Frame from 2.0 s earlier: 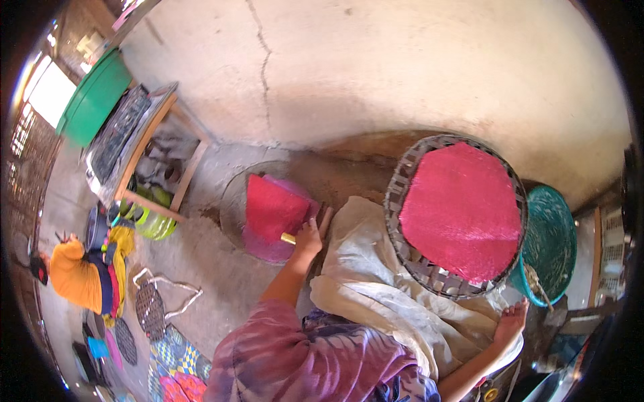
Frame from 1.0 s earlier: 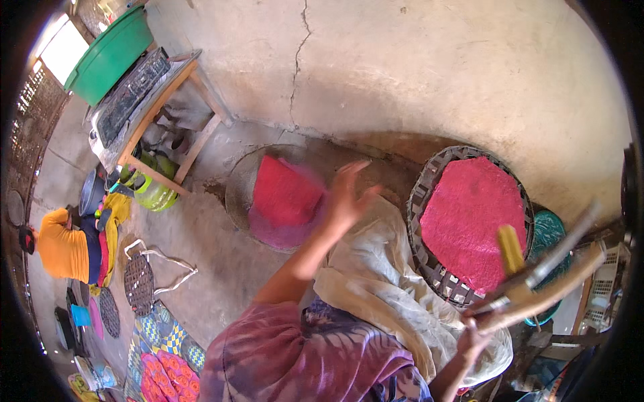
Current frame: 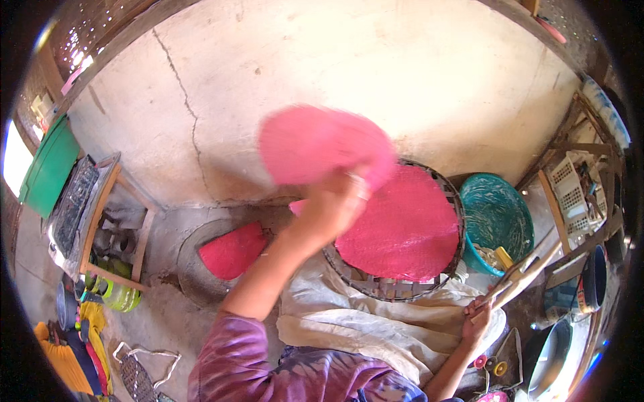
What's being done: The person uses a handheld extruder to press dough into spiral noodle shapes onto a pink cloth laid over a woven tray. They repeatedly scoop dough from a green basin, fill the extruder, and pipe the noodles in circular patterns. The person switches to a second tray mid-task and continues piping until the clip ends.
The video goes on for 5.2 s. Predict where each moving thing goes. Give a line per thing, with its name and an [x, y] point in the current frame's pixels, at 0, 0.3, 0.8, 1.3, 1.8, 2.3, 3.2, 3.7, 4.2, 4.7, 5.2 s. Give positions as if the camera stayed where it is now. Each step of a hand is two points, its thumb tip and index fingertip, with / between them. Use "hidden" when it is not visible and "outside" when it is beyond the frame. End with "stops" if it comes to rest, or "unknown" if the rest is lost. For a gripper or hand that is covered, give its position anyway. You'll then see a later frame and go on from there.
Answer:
dark-handled extruder barrel with brass nozzle: [511, 271] [507, 271] [508, 271] [504, 272] [504, 271] [498, 269] [497, 272] [494, 272] [398, 237] [336, 199] [328, 199]
pale wooden extruder plunger: [520, 281] [516, 282] [516, 280] [513, 280] [512, 280] [507, 278] [506, 280] [505, 278] [426, 232] [342, 181] [336, 181]
round purple-pink cloth: [324, 146] [398, 214] [396, 222] [396, 222] [396, 222] [343, 222] [384, 200] [390, 219] [382, 232] stops
round red cloth: [401, 226] [401, 226] [401, 226] [386, 146] [239, 204] [241, 242] stops
left hand: [363, 190]/[363, 171] [410, 278]/[411, 266] [341, 178]/[340, 176] [355, 150]/[356, 153] [198, 231]/[200, 233] [289, 279]/[283, 239] [426, 244]/[426, 227] [428, 274]/[430, 246] [349, 112]/[400, 139] [272, 141]/[289, 147] [265, 133]/[282, 142]
right hand: [490, 301]/[491, 287] [484, 301]/[486, 288] [483, 301]/[484, 289] [482, 302]/[484, 289] [482, 300]/[481, 288] [478, 297]/[479, 286] [475, 299]/[477, 288] [474, 300]/[475, 289] [451, 273]/[416, 292] [365, 183]/[378, 222] [363, 183]/[380, 223]

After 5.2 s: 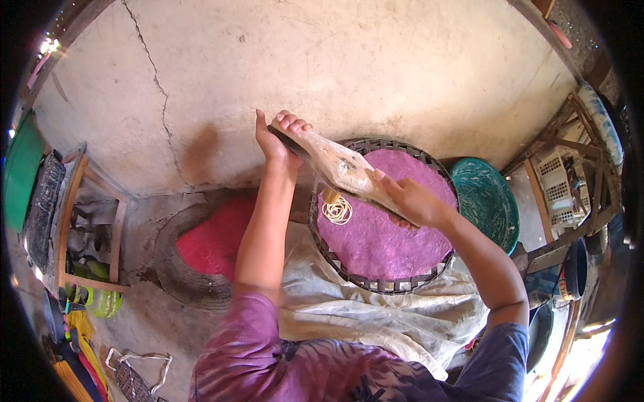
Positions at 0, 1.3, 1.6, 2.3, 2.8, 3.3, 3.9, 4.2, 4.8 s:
dark-handled extruder barrel with brass nozzle: [335, 189] [373, 175] [370, 187] [372, 169] [374, 181] [371, 172] [384, 161] [398, 165] [399, 323]
pale wooden extruder plunger: [344, 168] [394, 171] [390, 175] [380, 151] [384, 165] [389, 166] [403, 158] [418, 165] [394, 310]
left hand: [257, 110]/[278, 122] [341, 202]/[337, 181] [281, 97]/[324, 99] [293, 104]/[311, 114] [311, 111]/[326, 122] [368, 158]/[366, 169] [363, 159]/[359, 162] [354, 176]/[350, 160] [395, 306]/[408, 290]
right hand: [378, 173]/[392, 215] [423, 189]/[410, 215] [424, 186]/[413, 218] [406, 149]/[420, 190] [409, 165]/[419, 199] [415, 174]/[412, 203] [426, 170]/[420, 194] [441, 178]/[431, 199] [421, 270]/[415, 273]

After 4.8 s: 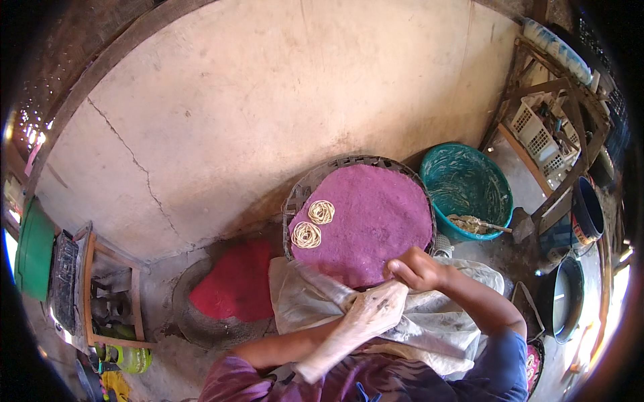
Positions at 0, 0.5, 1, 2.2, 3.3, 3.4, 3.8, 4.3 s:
dark-handled extruder barrel with brass nozzle: [387, 324] [386, 232] [343, 180] [376, 190] [386, 200] [384, 200] [343, 193] [314, 165]
pale wooden extruder plunger: [372, 312] [443, 220] [420, 171] [321, 161] [289, 198] [284, 209] [253, 215] [249, 230]
dough-covered spatula: [479, 224] [479, 224] [479, 224] [477, 220] [429, 199] [410, 200] [404, 199] [396, 173]
left hand: [384, 309]/[394, 291] [397, 251]/[396, 237] [370, 168]/[363, 149] [366, 170]/[364, 166] [381, 197]/[374, 182] [377, 206]/[372, 183] [336, 195]/[328, 181] [329, 165]/[321, 161]
right hand: [386, 268]/[387, 273] [415, 151]/[421, 142] [471, 171]/[452, 168] [483, 221]/[483, 221] [474, 204]/[469, 194] [445, 220]/[436, 202] [458, 215]/[440, 187] [460, 202]/[451, 177]

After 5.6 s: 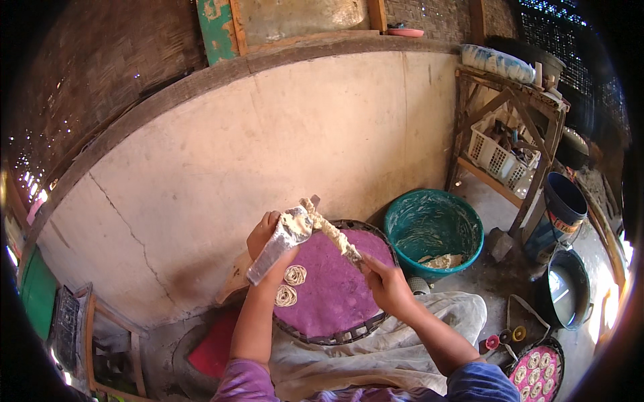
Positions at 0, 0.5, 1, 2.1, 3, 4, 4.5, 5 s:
dark-handled extruder barrel with brass nozzle: [294, 226] [281, 228] [261, 240] [294, 306] [287, 292] [312, 299] [304, 290] [325, 296]
pale wooden extruder plunger: [238, 276] [223, 261] [335, 298] [323, 271] [293, 270] [299, 278] [308, 270] [332, 277]
dough-covered spatula: [337, 239] [407, 225] [445, 263] stops
left hand: [295, 228]/[286, 220] [282, 229]/[270, 221] [265, 235]/[270, 234] [211, 249]/[253, 218] [226, 245]/[234, 243] [224, 261]/[227, 267] [234, 245]/[252, 246] [259, 250]/[269, 253]
right hand: [364, 274]/[357, 257] [423, 243]/[420, 240] [363, 270]/[324, 300] [382, 284]/[352, 322] [317, 277]/[333, 299] [333, 289]/[322, 300] [349, 263]/[350, 295] [360, 273]/[375, 303]

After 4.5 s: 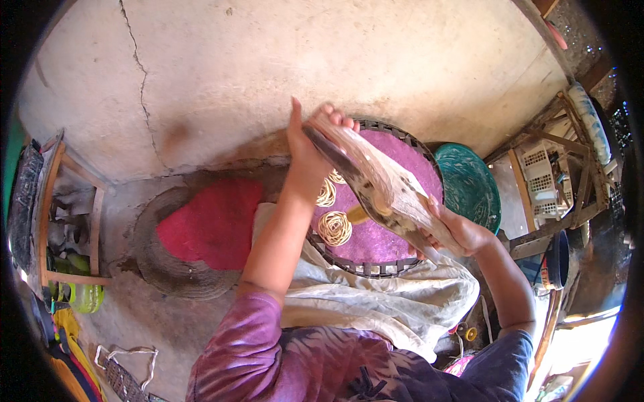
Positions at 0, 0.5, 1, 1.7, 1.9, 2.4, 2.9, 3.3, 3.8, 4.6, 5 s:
dark-handled extruder barrel with brass nozzle: [370, 203] [392, 223] [393, 233] [391, 242] hidden hidden hidden [417, 227] [429, 220] [424, 232] [421, 222]
pale wooden extruder plunger: [387, 181] [411, 204] [407, 214] [394, 208] [390, 207] [384, 207] [391, 215] [432, 206] [442, 202] [429, 208] [434, 203]
left hand: [290, 103]/[323, 115] [323, 124]/[341, 135] [328, 135]/[344, 151] [298, 123]/[305, 140] [275, 114]/[283, 134] [262, 111]/[269, 134] [274, 110]/[284, 134] [362, 125]/[380, 138] [372, 120]/[387, 131] [363, 132]/[367, 147] [366, 104]/[376, 125]
right hand: [438, 199]/[408, 229] [445, 218]/[431, 252] [449, 232]/[426, 259] [389, 247]/[386, 228] [397, 238]/[389, 225] [379, 242]/[387, 218] [399, 243]/[397, 226] [464, 226]/[440, 243] [473, 225]/[457, 256] [452, 223]/[418, 228] [465, 218]/[439, 228]

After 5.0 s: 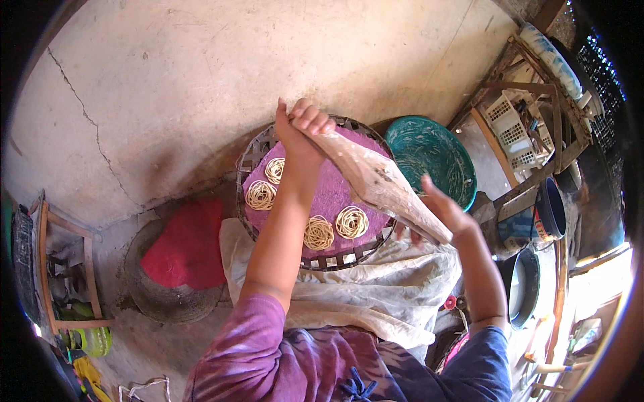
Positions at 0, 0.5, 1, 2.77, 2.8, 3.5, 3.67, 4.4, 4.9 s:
dark-handled extruder barrel with brass nozzle: [367, 204] [390, 191] [399, 198] hidden hidden [357, 269] [375, 265] [305, 102] [333, 87]
pale wooden extruder plunger: [377, 181] [400, 173] [409, 179] [268, 290] [272, 289] [372, 272] [388, 263] [408, 122] [381, 146]
dough-covered spatula: [437, 206] [437, 206] [437, 206] [437, 206] [437, 206] [437, 206] [437, 206] [437, 206] [447, 183]
left hand: [284, 101]/[293, 119] [322, 107]/[333, 115] [336, 114]/[344, 126] [135, 218]/[173, 254] [134, 219]/[173, 249] [350, 264]/[352, 255] [361, 265]/[364, 253] [342, 103]/[340, 95] [366, 114]/[360, 89]
right hand: [414, 190]/[392, 206] [432, 178]/[432, 222] [441, 190]/[434, 221] [312, 285]/[308, 267] [303, 299]/[302, 274] [376, 270]/[373, 215] [355, 266]/[342, 214] [443, 147]/[424, 142] [468, 201]/[466, 199]

